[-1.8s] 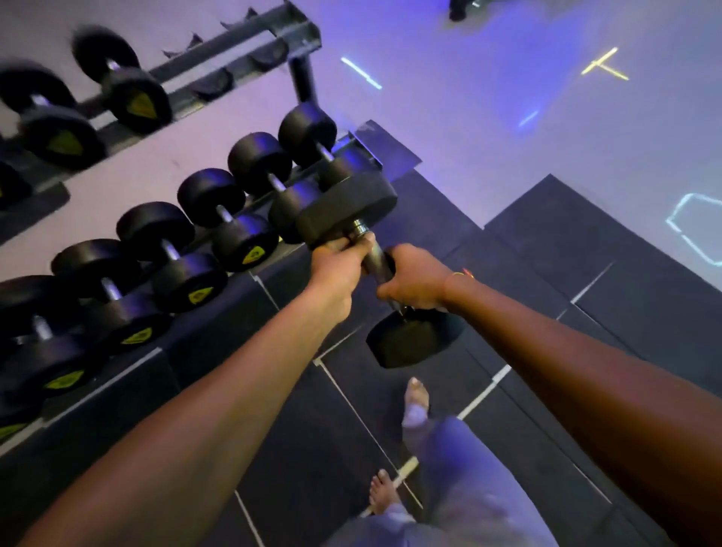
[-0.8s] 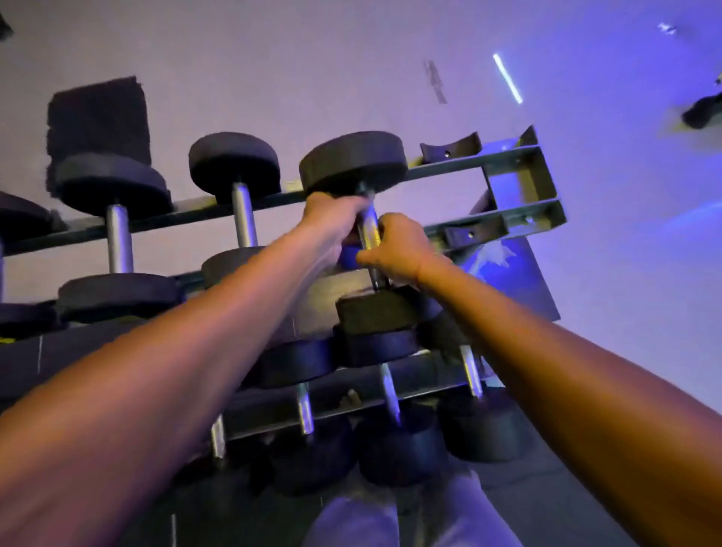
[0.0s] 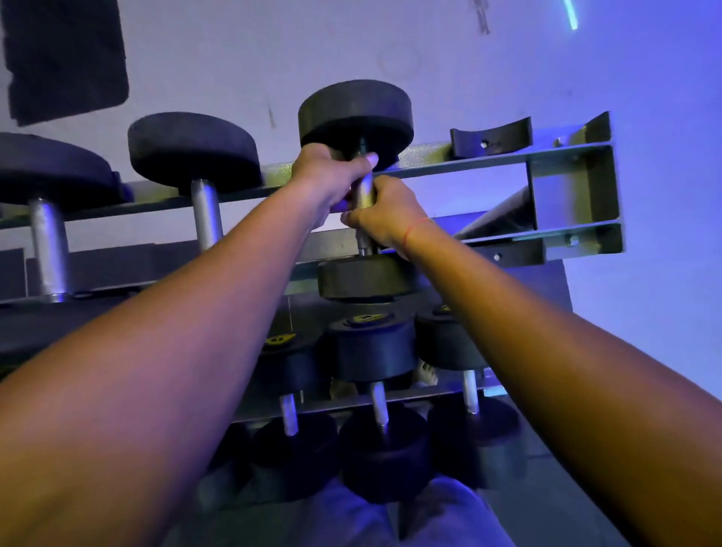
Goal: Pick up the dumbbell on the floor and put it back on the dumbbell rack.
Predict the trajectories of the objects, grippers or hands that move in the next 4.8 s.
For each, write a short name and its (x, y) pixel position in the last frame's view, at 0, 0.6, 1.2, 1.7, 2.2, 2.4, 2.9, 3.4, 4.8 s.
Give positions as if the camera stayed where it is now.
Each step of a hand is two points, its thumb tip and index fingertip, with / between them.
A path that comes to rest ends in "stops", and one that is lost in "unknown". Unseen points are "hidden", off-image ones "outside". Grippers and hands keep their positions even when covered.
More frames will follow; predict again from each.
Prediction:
left hand: (377, 154)/(358, 162) (368, 205)/(336, 199) outside unknown
right hand: (345, 217)/(352, 202) (430, 232)/(453, 208) outside unknown

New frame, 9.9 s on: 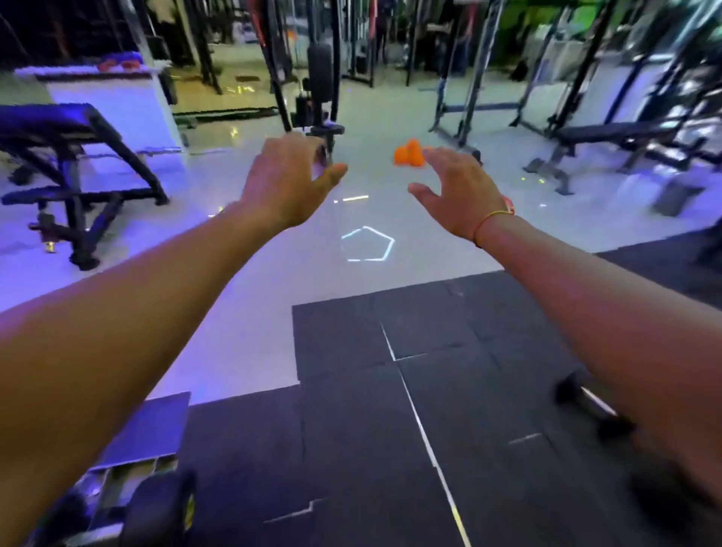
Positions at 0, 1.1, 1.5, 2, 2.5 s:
left hand: (342, 166)/(318, 156) (721, 335)/(689, 320) outside/(693, 322) (670, 347)/(642, 348) (637, 375)/(619, 382)
right hand: (413, 185)/(426, 156) outside outside (682, 367)/(683, 372) (645, 386)/(646, 391)

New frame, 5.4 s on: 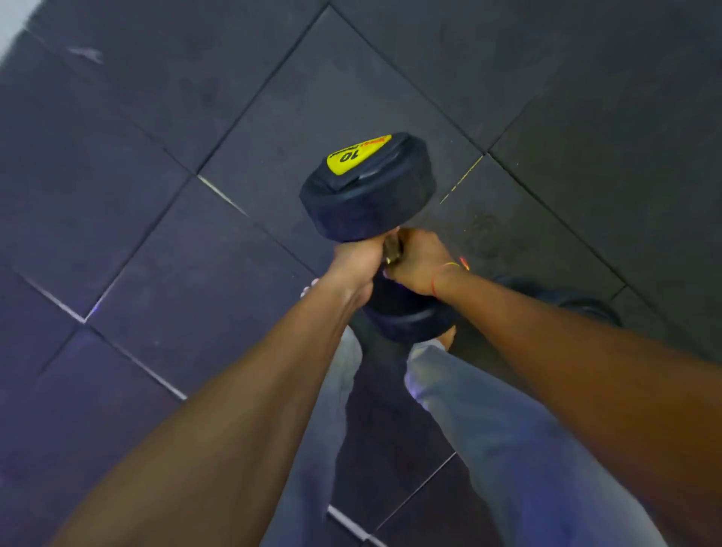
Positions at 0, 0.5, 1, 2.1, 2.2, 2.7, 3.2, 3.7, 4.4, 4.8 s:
black 10 dumbbell with yellow label: (386, 239) hidden hidden outside outside outside outside outside outside outside
right hand: (390, 269)/(389, 257) outside unknown

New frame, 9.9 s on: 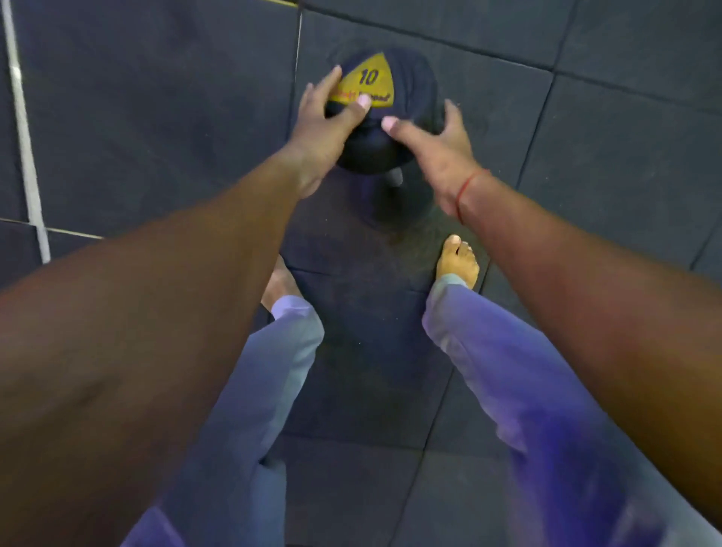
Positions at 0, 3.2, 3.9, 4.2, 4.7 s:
black 10 dumbbell with yellow label: (384, 138) outside outside outside outside

